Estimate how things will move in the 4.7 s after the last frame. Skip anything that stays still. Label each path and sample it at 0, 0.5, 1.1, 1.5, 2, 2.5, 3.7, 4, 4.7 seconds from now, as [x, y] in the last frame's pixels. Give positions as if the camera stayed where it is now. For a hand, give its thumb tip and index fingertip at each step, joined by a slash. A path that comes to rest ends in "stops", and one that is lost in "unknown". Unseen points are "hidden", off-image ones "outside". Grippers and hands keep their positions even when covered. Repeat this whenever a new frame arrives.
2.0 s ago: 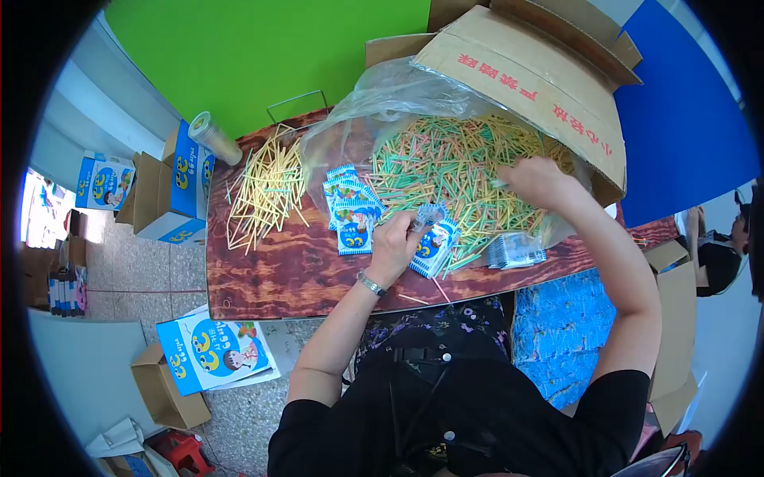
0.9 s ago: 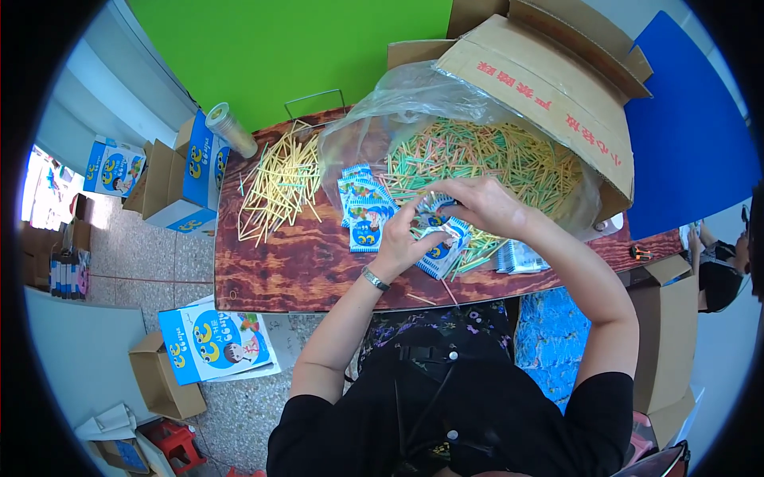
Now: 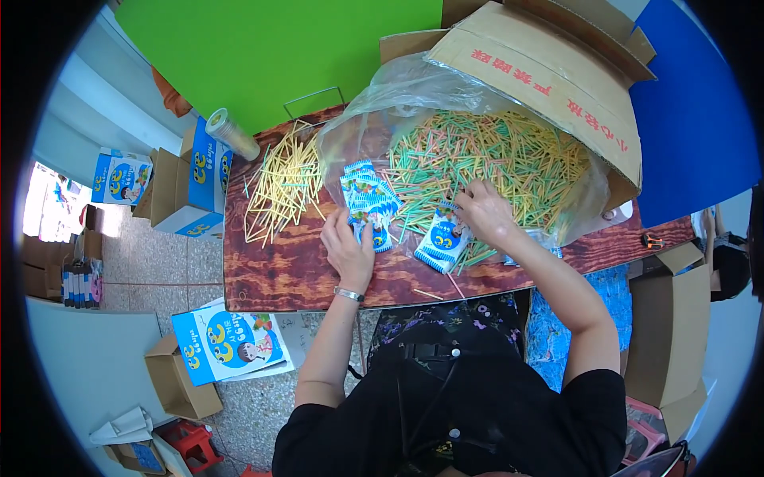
blue candy packet: [444, 241] [448, 234] [451, 219] [452, 218] [450, 218] [448, 216] [452, 205] stops
bunch of candy straws: hidden hidden hidden hidden hidden [513, 159] [471, 179] [464, 190] [456, 193]
left hand: [365, 222]/[346, 209] [441, 227]/[430, 193] [449, 223]/[434, 223] [452, 230]/[433, 235] [455, 229]/[434, 235] [452, 230]/[434, 234] [454, 217]/[441, 210] [456, 216]/[440, 208] [454, 216]/[446, 193]
right hand: [461, 213]/[464, 205] [473, 209]/[462, 197] [467, 209]/[461, 201] [496, 163]/[490, 146] [510, 151]/[510, 138] [515, 165]/[519, 154] [481, 184]/[487, 174] [484, 193]/[491, 183] [479, 187]/[466, 165]

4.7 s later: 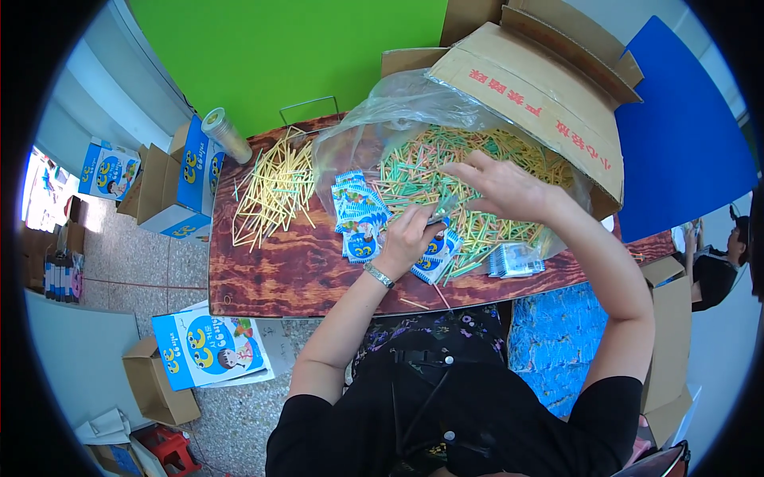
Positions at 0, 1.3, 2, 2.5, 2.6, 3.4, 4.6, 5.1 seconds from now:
blue candy packet: [441, 212] [360, 237] stops
blue candy packet: [437, 256] [439, 236] [444, 237] [439, 234] [438, 233] [437, 231] [427, 211] [417, 221]
bunch of candy straws: hidden hidden hidden hidden hidden [506, 173] [457, 197] [505, 187]
left hand: [443, 227]/[437, 204] [436, 239]/[426, 214] [445, 245]/[438, 242] [443, 245]/[426, 244] [442, 244]/[426, 243] [441, 242]/[426, 243] [438, 226]/[421, 226] [428, 235]/[413, 233]
right hand: [469, 199]/[459, 178] [467, 225]/[452, 208] [455, 232]/[450, 217] [488, 178]/[505, 165] [487, 182]/[503, 168] [507, 179]/[509, 175] [479, 212]/[448, 176] [506, 196]/[508, 189]

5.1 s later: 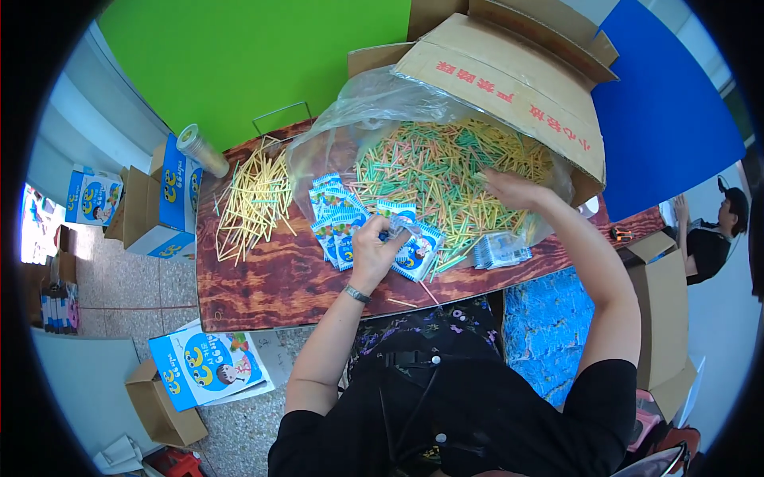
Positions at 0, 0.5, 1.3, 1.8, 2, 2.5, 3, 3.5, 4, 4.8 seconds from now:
blue candy packet: [395, 221] [404, 220] [400, 209] [403, 204] [402, 204] [390, 203] [348, 215] [352, 246] stops
blue candy packet: [417, 253] [417, 253] [417, 253] [417, 253] [417, 253] [417, 253] [417, 253] [421, 247] [425, 238] [420, 222]
bunch of candy straws: [482, 178] [480, 193] [428, 200] [418, 206] hidden hidden hidden hidden hidden hidden
left hand: [408, 235]/[392, 233] [409, 234]/[389, 238] [411, 225]/[397, 221] [414, 225]/[407, 214] [419, 224]/[406, 212] [408, 224]/[396, 205] [345, 223]/[320, 190] [407, 247]/[399, 246] [415, 241]/[400, 248] [415, 229]/[403, 233]
right hand: [484, 186]/[486, 180] [494, 200]/[494, 191] [445, 211]/[453, 200] [444, 206]/[449, 199] [442, 205]/[426, 180] [431, 202]/[418, 172] [377, 219]/[376, 210] [419, 236]/[417, 225] [480, 169]/[481, 164] [489, 162]/[493, 164]

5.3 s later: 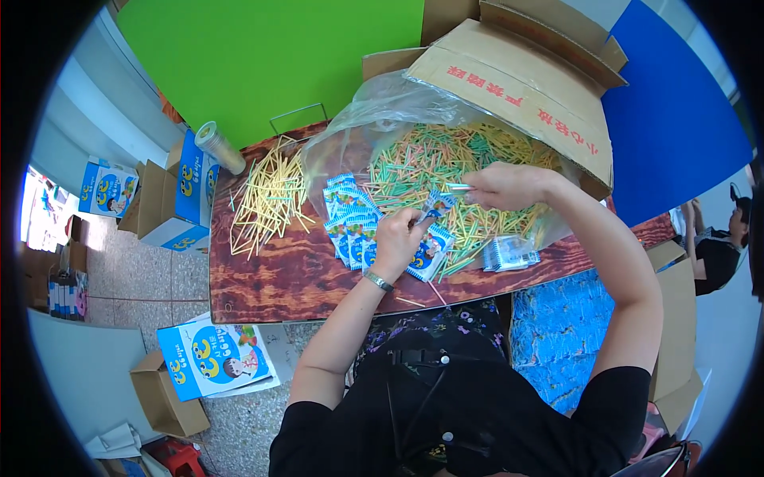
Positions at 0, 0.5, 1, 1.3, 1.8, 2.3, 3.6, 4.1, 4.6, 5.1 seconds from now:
blue candy packet: [436, 209] [437, 209] [432, 213] [431, 210] [412, 211] [358, 253] stops
bunch of candy straws: [461, 187] [451, 198] [442, 205] hidden hidden hidden hidden hidden hidden hidden
left hand: [430, 221]/[419, 220] [428, 220]/[418, 217] [435, 217]/[426, 212] [440, 215]/[429, 209] [415, 223]/[409, 212] [360, 274]/[357, 262] [353, 270]/[342, 263] [350, 269]/[338, 259] [345, 270]/[335, 260] [340, 259]/[332, 251]
right hand: [470, 198]/[478, 195] [473, 202]/[474, 199] [467, 192]/[464, 193] [454, 181]/[448, 174] [498, 181]/[495, 175] [520, 180]/[518, 179] [482, 197]/[487, 190] [496, 184]/[495, 181] [483, 191]/[485, 187] [505, 180]/[509, 179]

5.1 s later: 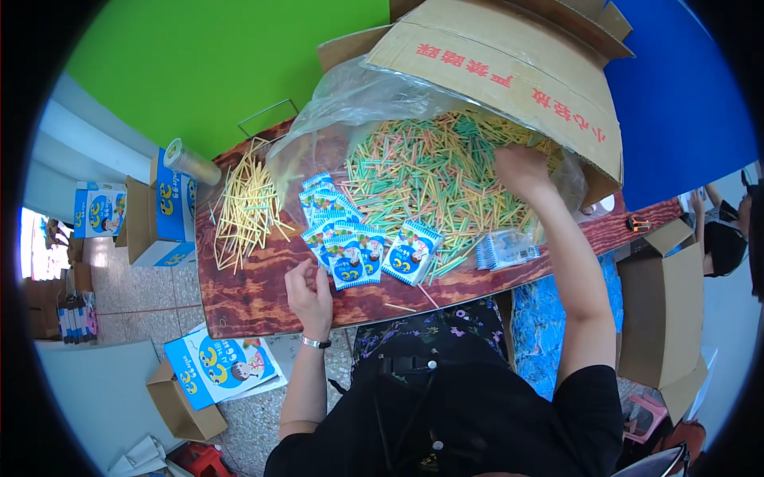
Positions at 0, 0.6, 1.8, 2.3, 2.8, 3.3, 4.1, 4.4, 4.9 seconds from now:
green candy straw: hidden hidden [266, 222] [296, 262] hidden hidden hidden hidden hidden
left hand: [322, 270]/[312, 262] [301, 251]/[303, 250] [266, 225]/[267, 220] [300, 262]/[299, 264] [263, 225]/[258, 219] [282, 226]/[283, 222] [417, 204]/[408, 185] [393, 263]/[387, 252] [412, 275]/[407, 260]
right hand: [496, 167]/[501, 165] [422, 253]/[419, 242] [452, 265]/[449, 256] [442, 299]/[434, 291] [449, 289]/[440, 281] [472, 246]/[470, 236] [405, 306]/[408, 300] [453, 244]/[452, 236] [429, 239]/[441, 227]

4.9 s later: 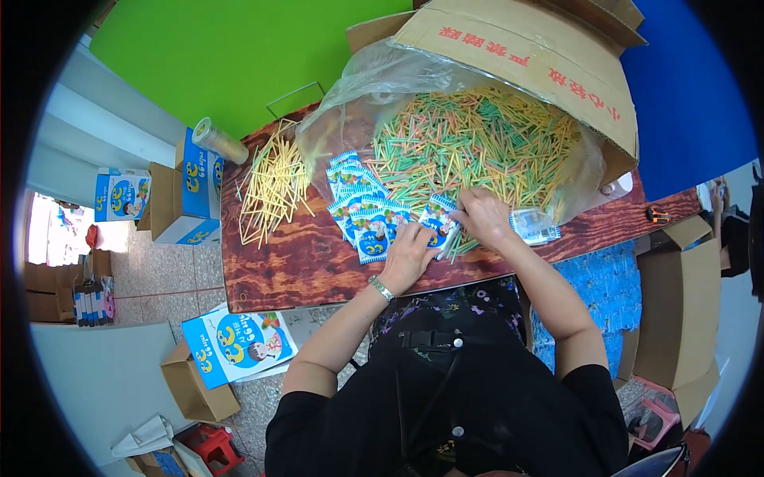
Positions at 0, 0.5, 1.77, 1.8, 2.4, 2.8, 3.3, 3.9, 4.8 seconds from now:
blue candy packet: [438, 222] [444, 212] [455, 211] [453, 211] [443, 207] [445, 201] [438, 179] [464, 128] [452, 155]
bunch of candy straws: hidden hidden hidden hidden hidden hidden [510, 133] [492, 175] [483, 140]
left hand: [437, 251]/[433, 236] [446, 239]/[442, 225] [442, 218]/[439, 220] [444, 221]/[441, 224] [439, 220]/[424, 223] [444, 215]/[432, 217] [445, 192]/[441, 192] [468, 130]/[474, 131] [457, 159]/[467, 152]
right hand: [454, 216]/[467, 205] [461, 204]/[471, 197] [463, 204]/[465, 196] [461, 207]/[463, 200] [492, 155]/[498, 146] [489, 151]/[499, 138] [505, 130]/[507, 136] [480, 156]/[470, 170] [476, 142]/[464, 144]

